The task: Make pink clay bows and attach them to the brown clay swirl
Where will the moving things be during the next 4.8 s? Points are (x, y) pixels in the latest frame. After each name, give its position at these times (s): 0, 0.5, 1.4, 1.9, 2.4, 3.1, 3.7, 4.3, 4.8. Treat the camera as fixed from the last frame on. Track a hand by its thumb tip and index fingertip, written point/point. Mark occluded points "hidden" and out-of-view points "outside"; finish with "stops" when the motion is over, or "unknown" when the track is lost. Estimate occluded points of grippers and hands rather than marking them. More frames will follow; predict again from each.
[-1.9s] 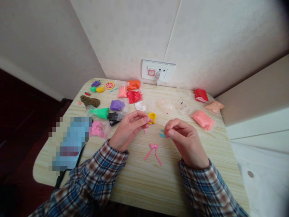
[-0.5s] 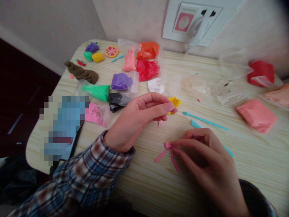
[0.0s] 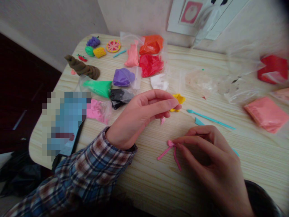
pink clay bow: (173, 145) (172, 146) (173, 145) (172, 145) (172, 145) (179, 148) (185, 147) (205, 153) (220, 140)
left hand: (178, 102)/(176, 105) (176, 101)/(176, 106) (170, 143)/(173, 143) (172, 144)/(170, 146) (174, 143)/(171, 144) (156, 131)/(158, 132) (154, 122)/(154, 119) (153, 119)/(153, 105) outside/(6, 57)
right hand: (180, 146)/(175, 143) (183, 149)/(176, 143) (192, 158)/(179, 148) (191, 156)/(179, 147) (190, 157)/(179, 149) (187, 149)/(183, 142) (189, 145)/(188, 136) (205, 145)/(204, 134) (219, 135)/(221, 124)

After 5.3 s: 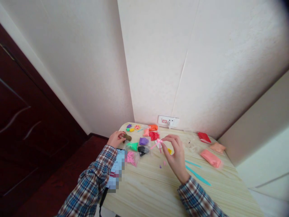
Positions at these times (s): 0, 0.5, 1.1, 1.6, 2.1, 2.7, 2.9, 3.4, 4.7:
pink clay bow: (158, 142) (155, 138) (177, 120) (182, 117) (179, 117) stops
brown clay swirl: (126, 137) (123, 131) (164, 119) (173, 119) (175, 120) (178, 121) stops
left hand: (126, 136)/(126, 133) (124, 131)/(122, 128) (163, 117)/(160, 114) (173, 117)/(172, 115) (172, 116)/(173, 114) (175, 117)/(176, 115) (175, 117)/(176, 115) (176, 117)/(176, 115) (178, 116)/(177, 117)
right hand: (162, 144)/(162, 141) (159, 139)/(159, 137) (182, 122)/(181, 120) (187, 119)/(186, 116) (184, 119)/(183, 117) (185, 118)/(183, 116) (185, 119)/(184, 116) (186, 118)/(184, 116) (184, 120)/(183, 115)

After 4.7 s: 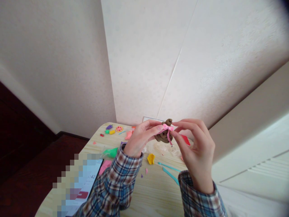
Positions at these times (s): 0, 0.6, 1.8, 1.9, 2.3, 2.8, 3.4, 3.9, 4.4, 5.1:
pink clay bow: (168, 128) (170, 129) (167, 134) (161, 138) (162, 172) (172, 186) (170, 191) (166, 183) (144, 173) (130, 187)
brown clay swirl: (165, 133) (167, 133) (164, 137) (159, 142) (158, 174) (170, 188) (169, 191) (163, 181) (144, 172) (131, 181)
left hand: (166, 126)/(164, 125) (169, 127)/(166, 126) (161, 128)/(163, 129) (154, 132)/(158, 134) (155, 169)/(156, 167) (170, 191)/(169, 181) (167, 206)/(169, 186) (160, 191)/(165, 178) (140, 182)/(142, 166) (127, 188)/(129, 173)
right hand: (172, 131)/(173, 126) (175, 132)/(176, 127) (182, 129)/(174, 126) (176, 140)/(169, 131) (162, 189)/(160, 167) (175, 195)/(169, 179) (168, 199)/(166, 184) (169, 192)/(163, 175) (155, 183)/(146, 165) unknown

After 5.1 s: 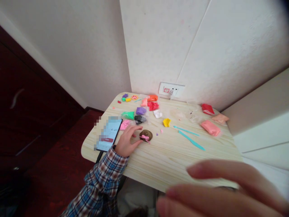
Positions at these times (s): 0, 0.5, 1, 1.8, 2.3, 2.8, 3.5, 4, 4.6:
bag of purple clay: (141, 111) (141, 111) (141, 111) (141, 111) (141, 111) (141, 111) (144, 111) (144, 106) (148, 109)
small pink clay piece: (161, 131) (161, 131) (162, 131) (163, 130) (162, 132) (163, 129) (153, 113) hidden hidden
left hand: (143, 140)/(144, 128) (141, 135)/(142, 126) (138, 113)/(140, 111) (131, 113)/(134, 111) (131, 120)/(135, 119) (130, 121)/(134, 118) (143, 113)/(147, 107) (144, 107)/(146, 101) (147, 111)/(151, 107)

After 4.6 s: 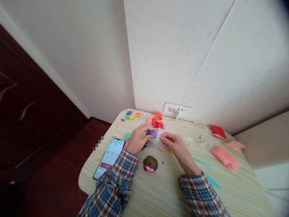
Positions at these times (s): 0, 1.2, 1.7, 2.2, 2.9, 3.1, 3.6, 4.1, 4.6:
left hand: (151, 135)/(156, 131) (155, 136)/(156, 135) (156, 137)/(157, 137) (152, 138)/(156, 138) (156, 145)/(164, 127) (155, 139)/(159, 128) (152, 137)/(156, 130) (152, 139)/(156, 133) (154, 139)/(156, 135)
right hand: (158, 138)/(158, 141) (153, 138)/(155, 139) (154, 139)/(154, 140) (155, 139)/(155, 143) (160, 137)/(160, 140) (164, 136)/(165, 139) (159, 137)/(155, 135) (158, 137)/(157, 139) (159, 138)/(158, 141)

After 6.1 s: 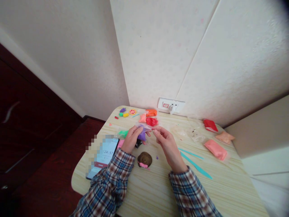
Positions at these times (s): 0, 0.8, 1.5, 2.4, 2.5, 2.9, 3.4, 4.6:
bag of purple clay: (143, 133) (147, 137) (149, 139) (149, 139) (148, 138) (142, 127) (139, 124) (139, 124)
small pink clay piece: hidden hidden hidden hidden hidden (160, 137) (158, 136) (153, 134)
left hand: (144, 127)/(149, 131) (148, 129)/(149, 132) (151, 132)/(150, 134) (151, 131)/(150, 135) (149, 130)/(148, 134) (143, 126)/(147, 120) (158, 136)/(157, 138) (155, 136)/(154, 133)
right hand: (153, 130)/(151, 130) (155, 131)/(155, 134) (153, 133)/(153, 134) (151, 134)/(151, 136) (152, 132)/(151, 134) (171, 123)/(156, 125) (173, 122)/(155, 121) (154, 135)/(154, 139)

